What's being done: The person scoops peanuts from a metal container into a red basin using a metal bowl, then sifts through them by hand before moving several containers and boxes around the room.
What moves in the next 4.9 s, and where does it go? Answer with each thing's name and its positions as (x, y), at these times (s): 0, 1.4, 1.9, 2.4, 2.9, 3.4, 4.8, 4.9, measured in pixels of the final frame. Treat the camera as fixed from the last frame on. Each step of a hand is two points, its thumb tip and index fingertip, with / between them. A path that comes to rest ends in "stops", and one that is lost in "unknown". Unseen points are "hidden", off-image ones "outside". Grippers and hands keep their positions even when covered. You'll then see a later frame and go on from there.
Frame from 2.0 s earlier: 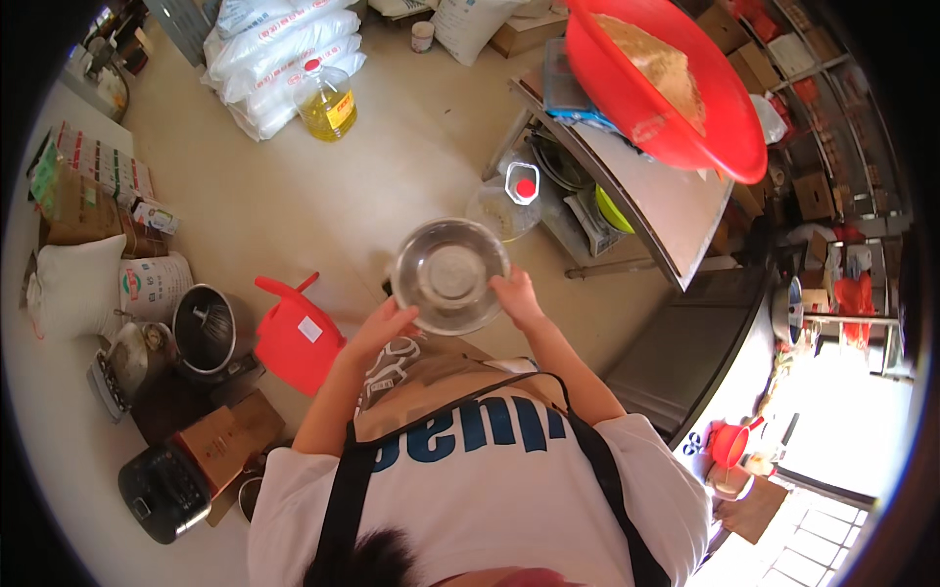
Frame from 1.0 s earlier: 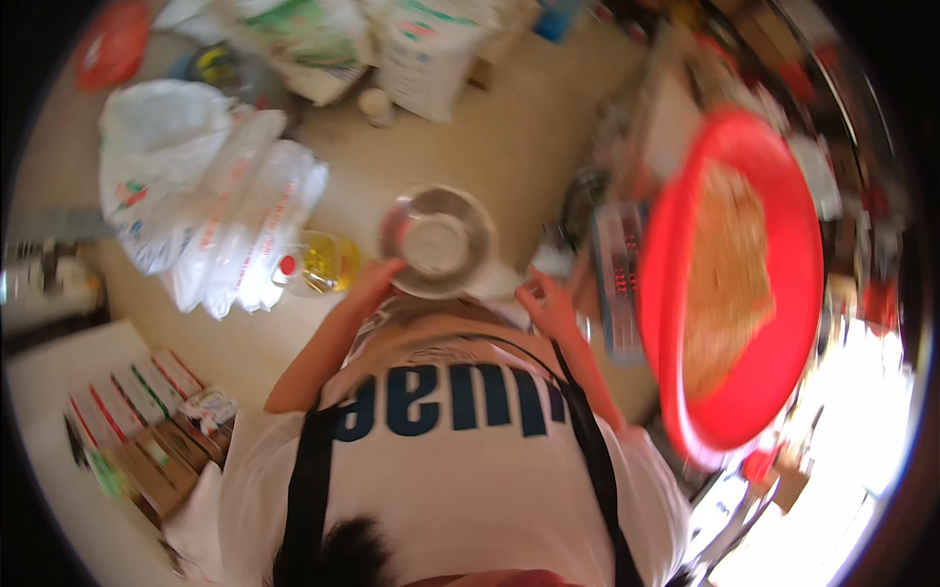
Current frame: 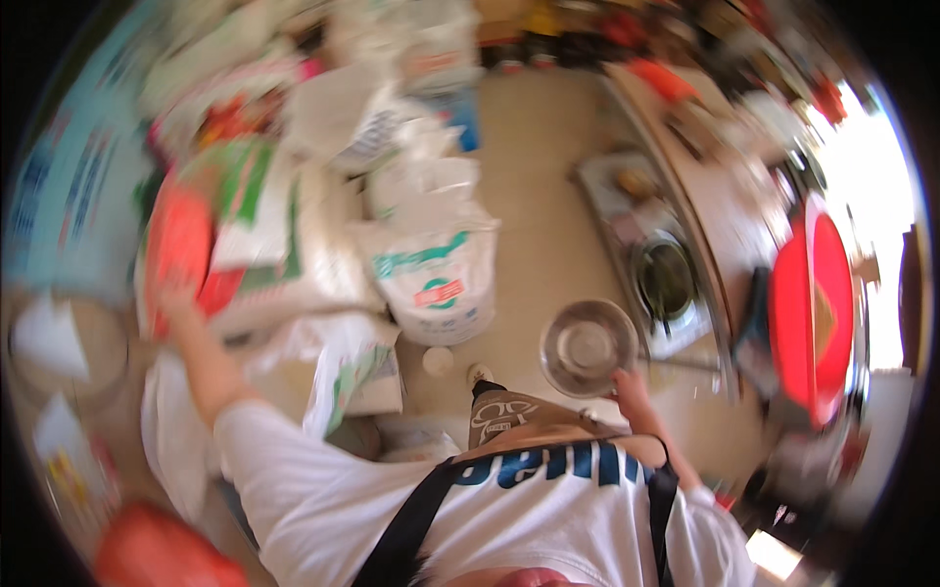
small steel bowl: (589, 348) (656, 561) (680, 570) (740, 547) (746, 534) (740, 534) (709, 524) (713, 528)
flour-dusted red plastic basin: (188, 242) (796, 533) (810, 528) (817, 491) (811, 495) (789, 512) (774, 501) (773, 508)
left hand: (161, 263)/(173, 255) (827, 475)/(827, 465) (820, 482)/(819, 483) (818, 454)/(814, 455) (813, 463)/(808, 465) (798, 486)/(795, 486) (796, 499)/(795, 492) (795, 501)/(794, 495)
right hand: (612, 375)/(610, 374) (641, 569)/(640, 566) (674, 569)/(672, 568) (735, 547)/(734, 546) (745, 535)/(741, 535) (741, 533)/(736, 535) (706, 527)/(703, 525) (710, 531)/(707, 529)

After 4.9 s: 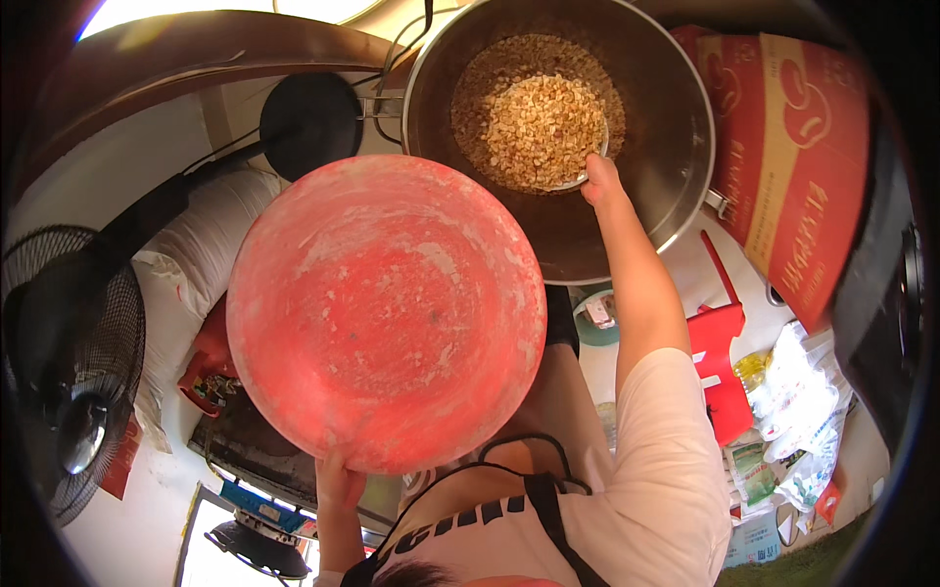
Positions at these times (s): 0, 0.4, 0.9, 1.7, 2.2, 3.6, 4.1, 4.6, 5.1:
small steel bowl: (548, 134) (574, 143) (500, 267) (620, 156) (555, 85) (471, 276) (445, 343) (548, 146) (501, 103)
flour-dusted red plastic basin: (386, 313) (389, 339) (431, 339) (408, 335) (389, 370) (395, 331) (396, 319) (393, 350) (393, 355)
left hand: (347, 440)/(336, 408) (363, 455)/(361, 422) (405, 446)/(404, 415) (355, 436)/(352, 419) (350, 435)/(338, 422) (352, 418)/(348, 393) (338, 408)/(337, 383) (344, 426)/(330, 401) (351, 431)/(333, 400)
right hand: (582, 157)/(577, 149) (613, 175)/(604, 155) (556, 301)/(556, 262) (635, 186)/(648, 172) (560, 95)/(577, 89) (520, 296)/(514, 266) (518, 339)/(513, 318) (560, 159)/(567, 153) (530, 124)/(530, 125)

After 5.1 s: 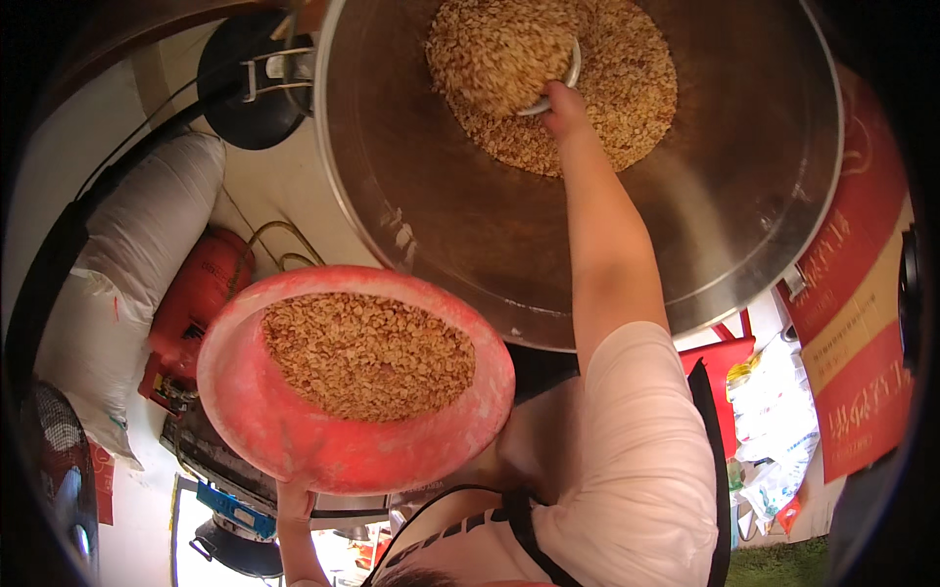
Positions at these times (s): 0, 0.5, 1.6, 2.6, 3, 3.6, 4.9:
small steel bowl: (507, 53) (606, 132) (346, 563) (526, 122) (447, 67) outside outside
flour-dusted red plastic basin: (355, 379) (357, 394) (363, 340) (366, 362) (366, 362) (385, 320) outside
left hand: (314, 474)/(292, 434) (300, 497)/(284, 456) (320, 434)/(327, 414) (328, 444)/(321, 414) (342, 444)/(332, 414) (339, 414)/(350, 399) outside/(370, 572)
right hand: (544, 85)/(543, 85) (637, 151)/(626, 126) (402, 551)/(375, 556) (560, 152)/(563, 120) (485, 89)/(484, 88) (710, 368)/(699, 351) outside

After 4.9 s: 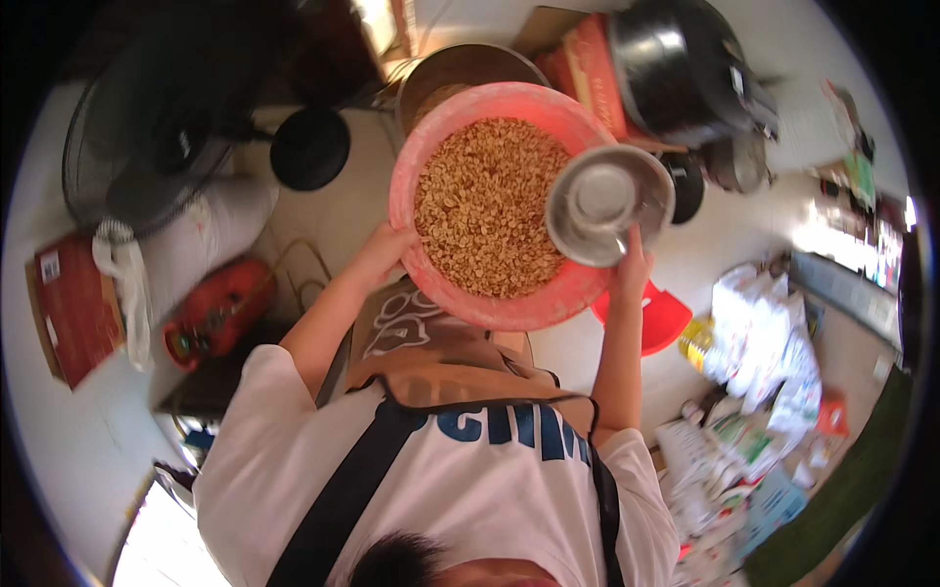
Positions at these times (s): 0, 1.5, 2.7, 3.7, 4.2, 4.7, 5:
small steel bowl: (609, 205) (657, 499) (647, 514) (602, 557) (602, 557) (602, 557) hidden
flour-dusted red plastic basin: (502, 205) (674, 464) (689, 454) (706, 467) (727, 518) outside outside
left hand: (418, 238)/(425, 228) (693, 429)/(689, 428) (731, 430)/(728, 429) (733, 430)/(732, 425) (760, 477)/(755, 478) (685, 578)/(679, 581) (668, 585)/outside
right hand: (634, 227)/(623, 225) (649, 519)/(645, 509) (626, 510)/(630, 500) (680, 503)/(673, 498) (695, 569)/(694, 564) outside outside

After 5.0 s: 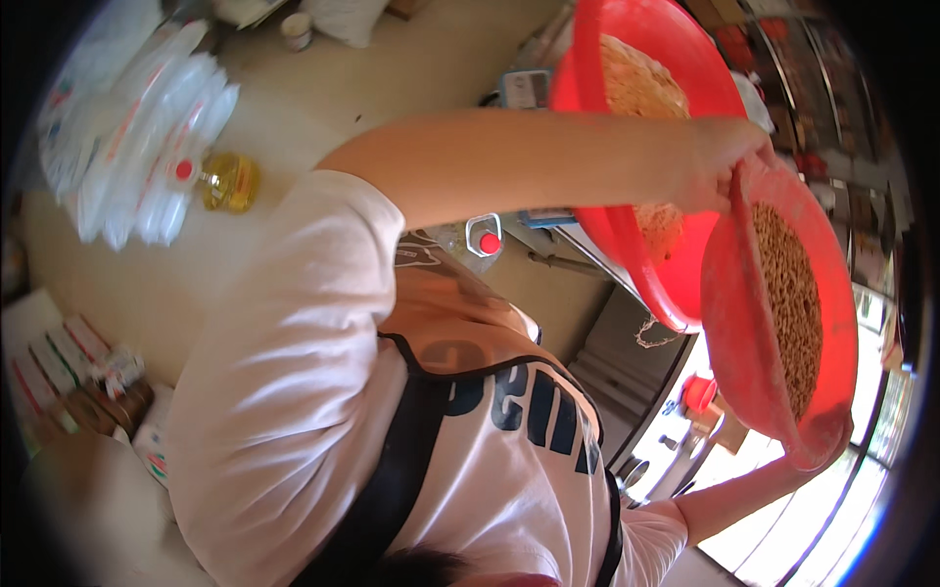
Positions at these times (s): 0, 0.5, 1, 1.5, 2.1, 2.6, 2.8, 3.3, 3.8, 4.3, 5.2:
flour-dusted red plastic basin: (778, 308) (738, 296) (713, 262) (683, 218) (688, 193) (729, 281) (739, 287) (750, 280) (762, 267) (759, 258) (774, 277)
left hand: (766, 169)/(766, 169) (706, 188)/(701, 195) (673, 154)/(676, 166) (663, 114)/(664, 126) (668, 93)/(672, 99) (677, 181)/(679, 209) (671, 191)/(674, 217) (672, 210)/(681, 216) (685, 181)/(692, 192) (669, 173)/(674, 190) (669, 163)/(674, 186)
right hand: (846, 408)/(851, 388) (797, 425)/(807, 416) (600, 263)/(632, 260) (499, 237)/(511, 229) (537, 283)/(537, 281) (806, 406)/(795, 390) (835, 394)/(821, 382) (855, 379)/(841, 373) (863, 373)/(851, 369) (858, 363)/(843, 362) (855, 372)/(849, 366)

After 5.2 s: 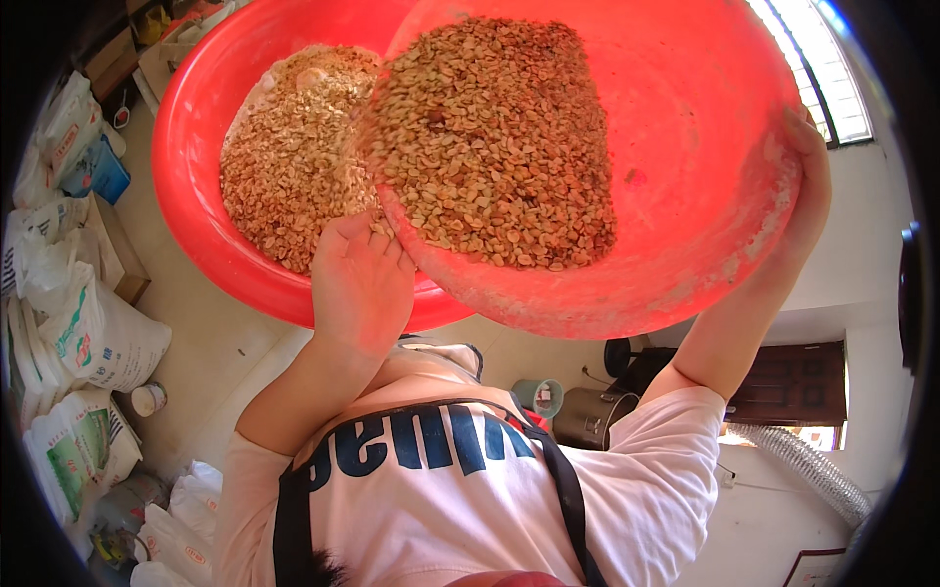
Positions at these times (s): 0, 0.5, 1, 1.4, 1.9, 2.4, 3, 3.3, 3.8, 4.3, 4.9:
flour-dusted red plastic basin: (587, 154) (578, 159) (576, 161) (599, 174) (607, 173) (588, 167) (540, 155) (539, 161) (569, 183) (579, 183) (608, 164)
left hand: (360, 211)/(391, 187) (348, 216)/(379, 192) (336, 212)/(367, 183) (529, 101)/(543, 90) (535, 121)/(543, 111) (461, 69)/(471, 78) (317, 174)/(363, 150) (317, 191)/(352, 147) (325, 174)/(362, 135) (504, 82)/(520, 46) (492, 216)/(502, 138)
right hand: (792, 116)/(774, 100) (794, 123)/(777, 105) (772, 140)/(764, 124) (759, 165)/(763, 146) (754, 168)/(760, 147) (741, 173)/(742, 144) (722, 174)/(727, 149) (719, 177)/(729, 151) (728, 186)/(747, 161) (743, 194)/(761, 170) (732, 179)/(755, 161)

